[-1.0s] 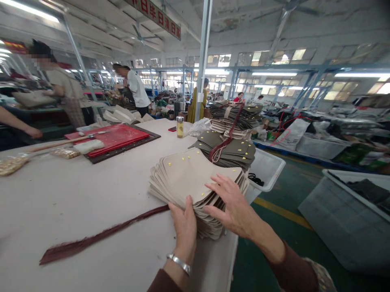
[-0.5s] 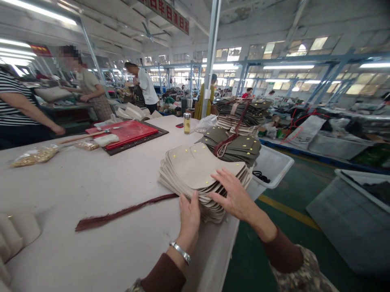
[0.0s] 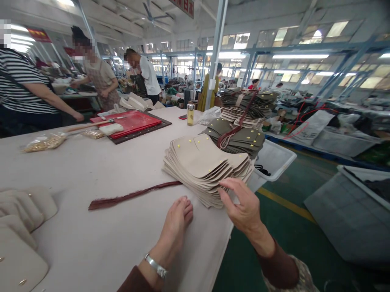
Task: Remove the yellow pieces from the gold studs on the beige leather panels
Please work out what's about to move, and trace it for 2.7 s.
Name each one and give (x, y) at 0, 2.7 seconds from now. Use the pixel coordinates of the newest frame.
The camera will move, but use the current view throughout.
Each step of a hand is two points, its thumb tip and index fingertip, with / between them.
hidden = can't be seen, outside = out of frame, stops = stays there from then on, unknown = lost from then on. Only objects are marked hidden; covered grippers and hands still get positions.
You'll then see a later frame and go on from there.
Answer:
fanned row of beige studded panels: (21, 235) outside

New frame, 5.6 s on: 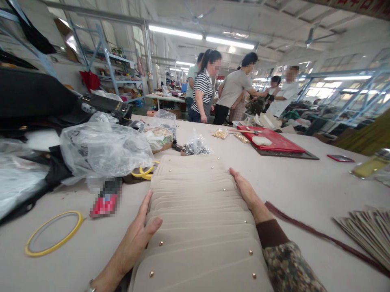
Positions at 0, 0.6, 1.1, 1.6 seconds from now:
fanned row of beige studded panels: (196, 223) (194, 210) (192, 211) (194, 213)
left hand: (158, 211)/(147, 191) (155, 185)/(146, 177) (162, 194)/(152, 179) (174, 177)/(172, 165)
right hand: (236, 173)/(230, 169) (227, 159)/(223, 159) (220, 164)/(219, 160) (223, 164)/(221, 161)

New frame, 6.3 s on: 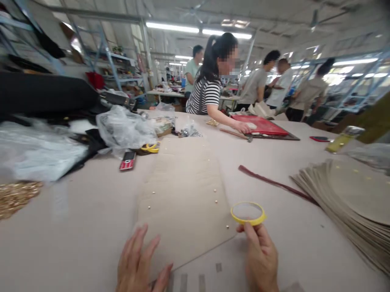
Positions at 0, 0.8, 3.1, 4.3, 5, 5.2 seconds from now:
yellow tape roll: (247, 214) (224, 219) (190, 228) (184, 224) (184, 223) (183, 220)
left hand: (161, 264)/(157, 242) (150, 253)/(150, 230) unknown
right hand: (245, 223)/(241, 227) (221, 237)/(217, 234) (211, 235)/(213, 242) (223, 231)/(222, 236) stops

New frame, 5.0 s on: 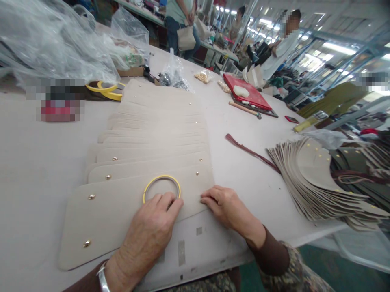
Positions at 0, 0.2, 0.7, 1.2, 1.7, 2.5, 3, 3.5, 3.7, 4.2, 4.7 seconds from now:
yellow tape roll: (161, 193) (162, 193) (169, 210) (173, 208) (174, 195) (174, 196) (174, 194) (175, 207) (176, 207) (182, 200) (172, 187)
left hand: (173, 208)/(178, 209) (174, 210)/(183, 204) (181, 223)/(186, 202) (188, 219)/(191, 222) (184, 214)/(188, 216) (185, 216)/(189, 216) (184, 213)/(188, 213) (187, 219)/(192, 200) (189, 222)/(193, 206) (197, 212)/(199, 215) (183, 203)/(186, 205)
right hand: (203, 200)/(202, 202) (204, 201)/(203, 205) (193, 219)/(183, 219) (199, 214)/(194, 218) (204, 187)/(201, 191) (207, 186)/(205, 186) (201, 186)/(199, 188) (201, 214)/(192, 210) (198, 216)/(191, 220) (205, 204)/(203, 209) (208, 187)/(208, 191)

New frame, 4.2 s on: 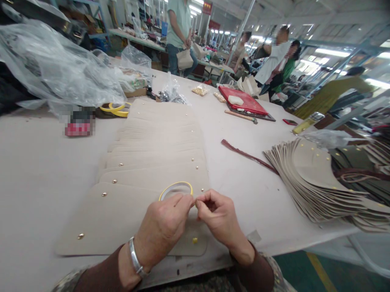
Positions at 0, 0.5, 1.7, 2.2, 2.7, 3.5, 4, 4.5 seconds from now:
yellow tape roll: (176, 198) (171, 189) (171, 188) (173, 192) (174, 186) (175, 179) (174, 179) (157, 165)
left hand: (189, 207)/(193, 211) (180, 203)/(183, 206) (180, 201)/(188, 196) (184, 206)/(186, 191) unknown
right hand: (198, 202)/(196, 206) (203, 188)/(204, 193) (206, 197)/(204, 201) (192, 200)/(186, 201) (193, 189)/(189, 191) (201, 174)/(199, 178) (202, 176)/(200, 180) (201, 179)/(198, 182)

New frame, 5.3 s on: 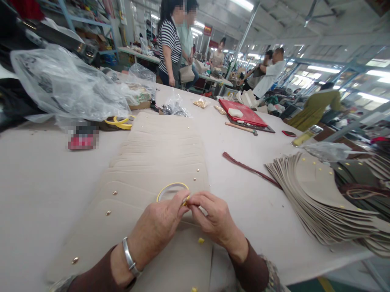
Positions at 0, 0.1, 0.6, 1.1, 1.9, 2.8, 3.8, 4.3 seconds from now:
yellow tape roll: (173, 199) (173, 200) (173, 200) (167, 192) (166, 194) (171, 201) (172, 191) (170, 191)
left hand: (187, 208)/(190, 195) (187, 209)/(190, 200) (185, 208)/(187, 215) (179, 209)/(180, 211) (179, 209)/(180, 211) (185, 211)/(187, 195) (182, 206)/(185, 207) (182, 205)/(183, 207)
right hand: (194, 205)/(186, 207) (194, 206)/(187, 211) (193, 203)/(191, 208) (198, 201)/(198, 206) (201, 206)/(198, 209) (192, 207)/(183, 206) (196, 191)/(194, 196) (199, 191)/(197, 193)

